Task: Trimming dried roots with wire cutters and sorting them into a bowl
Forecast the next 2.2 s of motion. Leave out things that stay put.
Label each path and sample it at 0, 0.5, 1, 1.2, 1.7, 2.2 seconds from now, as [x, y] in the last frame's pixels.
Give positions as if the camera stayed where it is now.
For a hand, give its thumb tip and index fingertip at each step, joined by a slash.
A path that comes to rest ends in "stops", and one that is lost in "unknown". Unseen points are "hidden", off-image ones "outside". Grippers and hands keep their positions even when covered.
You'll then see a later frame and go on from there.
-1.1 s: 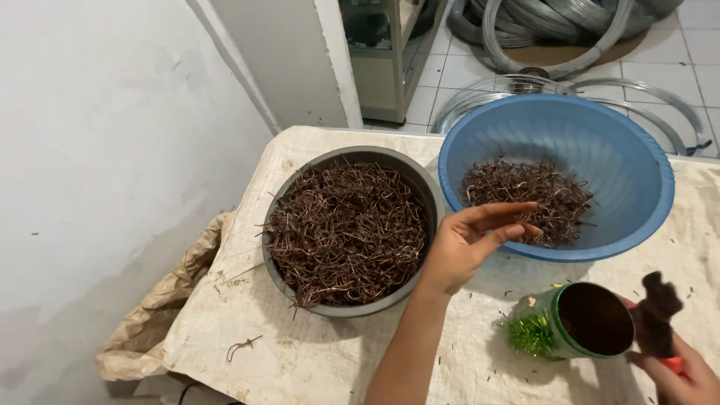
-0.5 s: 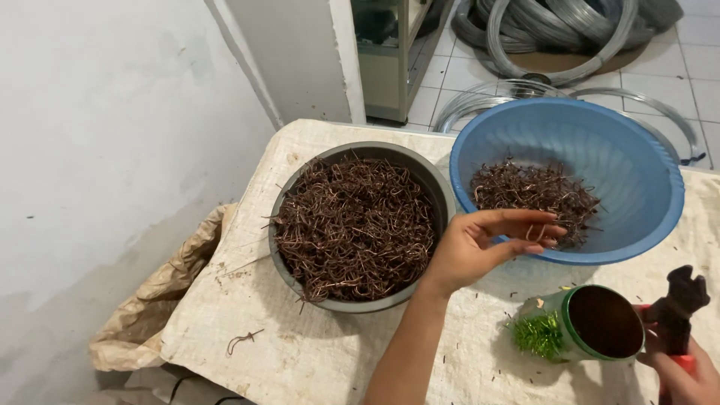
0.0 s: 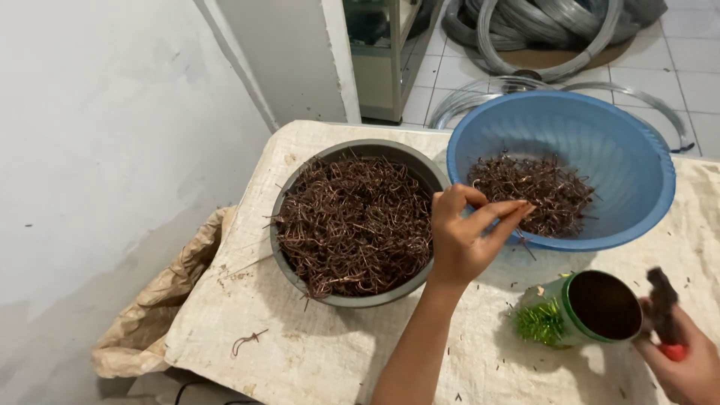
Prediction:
red-handled wire cutters: [665, 315] [684, 280] [631, 264] [628, 256] [625, 255] [625, 250]
small dried root piece: [523, 240] [541, 233] [560, 227] hidden hidden hidden
left hand: [527, 213]/[517, 203] [554, 210]/[529, 220] [561, 216]/[534, 222] [561, 216]/[536, 221] [565, 223]/[540, 229] [565, 223]/[537, 230]
right hand: [633, 333]/[646, 301] [674, 306]/[685, 281] [648, 297]/[660, 261] [649, 292]/[659, 250] [634, 290]/[652, 246] [653, 267]/[660, 249]

